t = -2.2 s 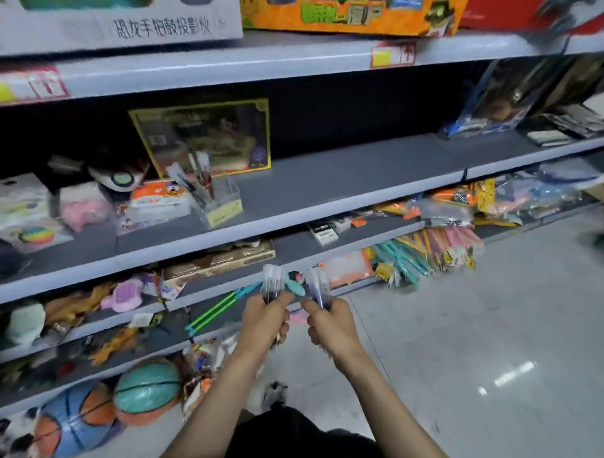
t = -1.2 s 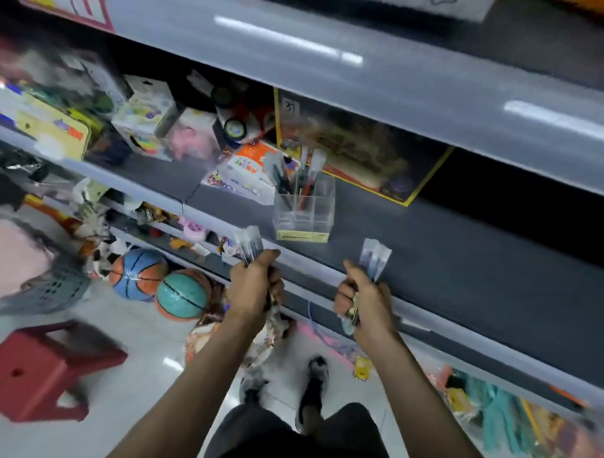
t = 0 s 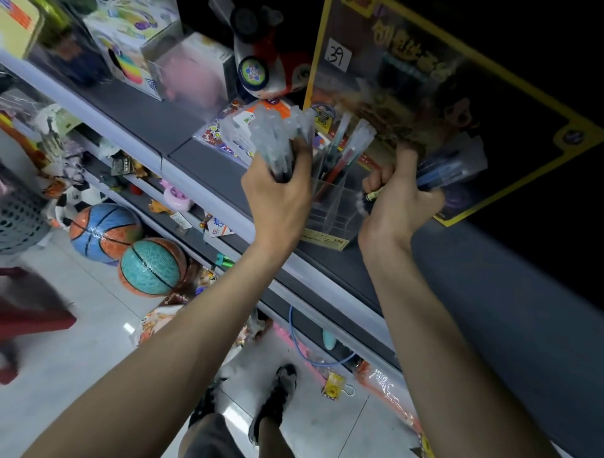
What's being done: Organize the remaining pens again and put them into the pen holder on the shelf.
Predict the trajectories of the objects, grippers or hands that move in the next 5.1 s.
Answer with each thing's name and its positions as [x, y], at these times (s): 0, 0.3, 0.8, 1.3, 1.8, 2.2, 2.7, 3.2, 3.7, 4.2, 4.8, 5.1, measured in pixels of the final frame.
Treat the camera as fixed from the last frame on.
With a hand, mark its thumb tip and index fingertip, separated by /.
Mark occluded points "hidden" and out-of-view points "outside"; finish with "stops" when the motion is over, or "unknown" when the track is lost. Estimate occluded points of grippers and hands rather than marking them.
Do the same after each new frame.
bunch of clear-capped gel pens: [276, 151] [273, 170] [293, 187] [292, 187] [293, 188] [293, 192] [292, 194] [292, 194] hidden hidden hidden hidden
bunch of clear-capped blue and black pens: [436, 172] [440, 144] [415, 138] [387, 161] [383, 169] [388, 195] [381, 198] [381, 198] hidden hidden hidden hidden
left hand: [295, 137]/[287, 179] [295, 150]/[290, 157] [303, 179]/[297, 177] [313, 185]/[290, 170] [310, 201]/[294, 179] [309, 208]/[306, 200] [294, 228]/[287, 222] [89, 379]/[105, 327] outside outside unknown
right hand: [391, 155]/[404, 170] [397, 133]/[402, 154] [368, 133]/[385, 147] [371, 140]/[378, 155] [354, 167]/[361, 154] [346, 198]/[371, 180] [354, 233]/[386, 208] [209, 371]/[239, 322] outside outside outside unknown

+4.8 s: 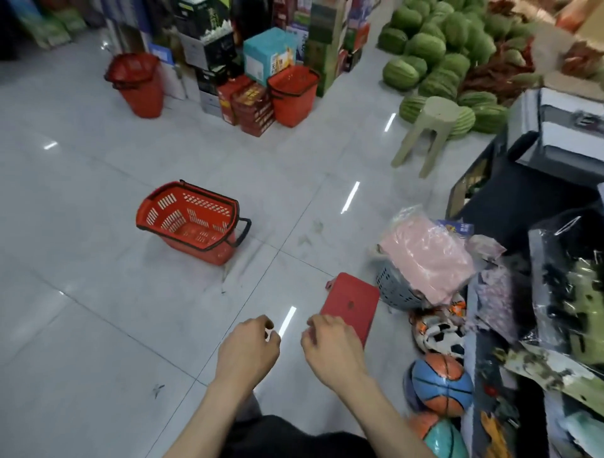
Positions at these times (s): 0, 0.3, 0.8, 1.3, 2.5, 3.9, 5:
bunch of red and purple gel pens: hidden hidden hidden hidden hidden [601, 95] outside
bunch of blue and black gel pens: hidden hidden hidden hidden hidden [603, 99] outside
left hand: [272, 328]/[273, 322] [257, 236]/[256, 234] [299, 164]/[299, 167] [347, 110]/[347, 116] [453, 74]/[451, 80] [561, 87]/[558, 93] [590, 117]/[592, 114]
right hand: [308, 330]/[310, 325] [282, 240]/[286, 240] [310, 176]/[315, 181] [360, 120]/[362, 127] [461, 81]/[461, 90] [573, 95]/[572, 104] [601, 114]/outside

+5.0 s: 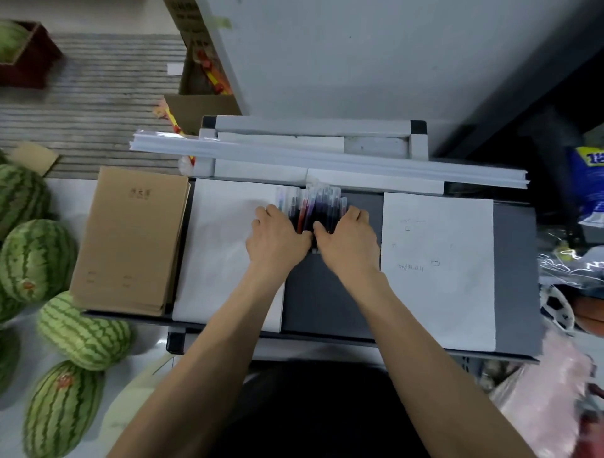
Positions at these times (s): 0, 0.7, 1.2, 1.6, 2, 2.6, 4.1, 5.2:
bunch of red and purple gel pens: [294, 208] [294, 208] [295, 214] [298, 219] [281, 223] [293, 237] [293, 222] [296, 340]
bunch of blue and black gel pens: [327, 208] [328, 205] [330, 209] [348, 216] [346, 227] [344, 227] [346, 224] [358, 393]
left hand: [307, 232]/[276, 220] [298, 235]/[277, 219] [295, 240]/[280, 220] [296, 235]/[282, 227] [284, 234]/[274, 219] [302, 217]/[297, 248] [312, 224]/[296, 240] [319, 354]/[300, 366]
right hand: [318, 220]/[350, 211] [332, 229]/[346, 214] [338, 235]/[345, 227] [339, 222]/[349, 218] [332, 225]/[338, 231] [328, 219]/[340, 245] [322, 211]/[328, 230] [343, 352]/[341, 368]

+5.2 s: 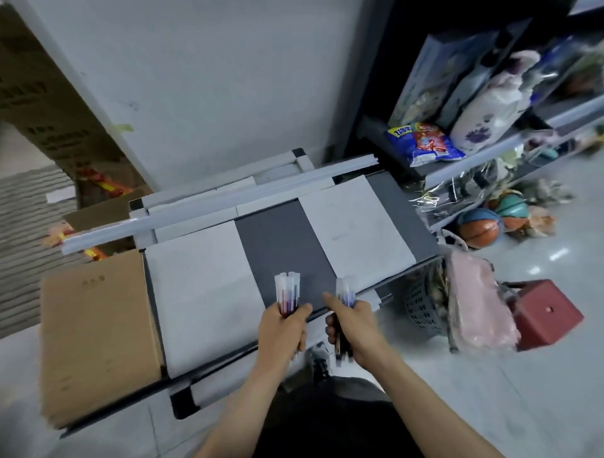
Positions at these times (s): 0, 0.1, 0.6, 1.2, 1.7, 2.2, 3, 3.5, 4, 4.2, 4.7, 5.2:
bunch of red and purple gel pens: [287, 297] [307, 303] [470, 373] outside outside outside outside outside outside outside outside outside
bunch of blue and black gel pens: [344, 307] [366, 317] [541, 438] outside outside outside outside outside outside outside outside outside
left hand: [308, 307]/[300, 322] [327, 317]/[319, 330] [498, 406]/[485, 409] outside outside outside outside outside outside outside outside outside
right hand: [323, 296]/[328, 309] [344, 303]/[348, 317] [522, 406]/[523, 422] outside outside outside outside outside outside outside outside outside

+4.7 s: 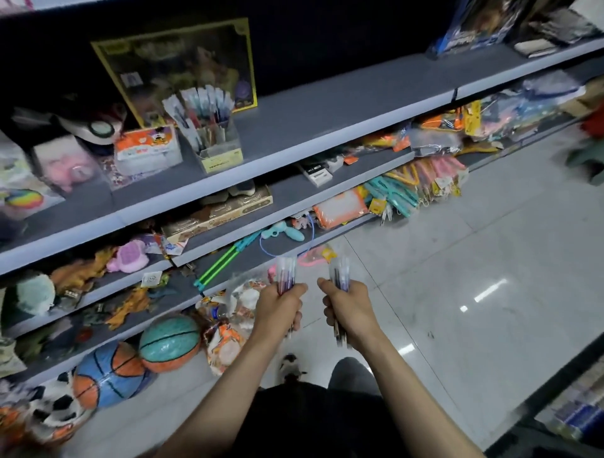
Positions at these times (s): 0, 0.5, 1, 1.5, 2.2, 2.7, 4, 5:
bunch of red and purple gel pens: [285, 279] [268, 206] [254, 172] [217, 158] [192, 128] [209, 121] [211, 133] [211, 133]
bunch of blue and black gel pens: [341, 286] [316, 194] [289, 152] [273, 141] [270, 137] [271, 137] [243, 100] [224, 120]
left hand: [304, 287]/[298, 296] [287, 204]/[288, 210] [270, 165]/[271, 171] [236, 151]/[234, 159] [197, 110]/[207, 118] [209, 105]/[211, 117] [183, 126]/[181, 122] [214, 156]/[205, 150]
right hand: [321, 282]/[332, 291] [301, 194]/[304, 196] [278, 154]/[284, 158] [256, 142]/[262, 143] [250, 128]/[261, 129] [252, 129]/[261, 130] [220, 90]/[227, 108] [225, 153]/[235, 126]

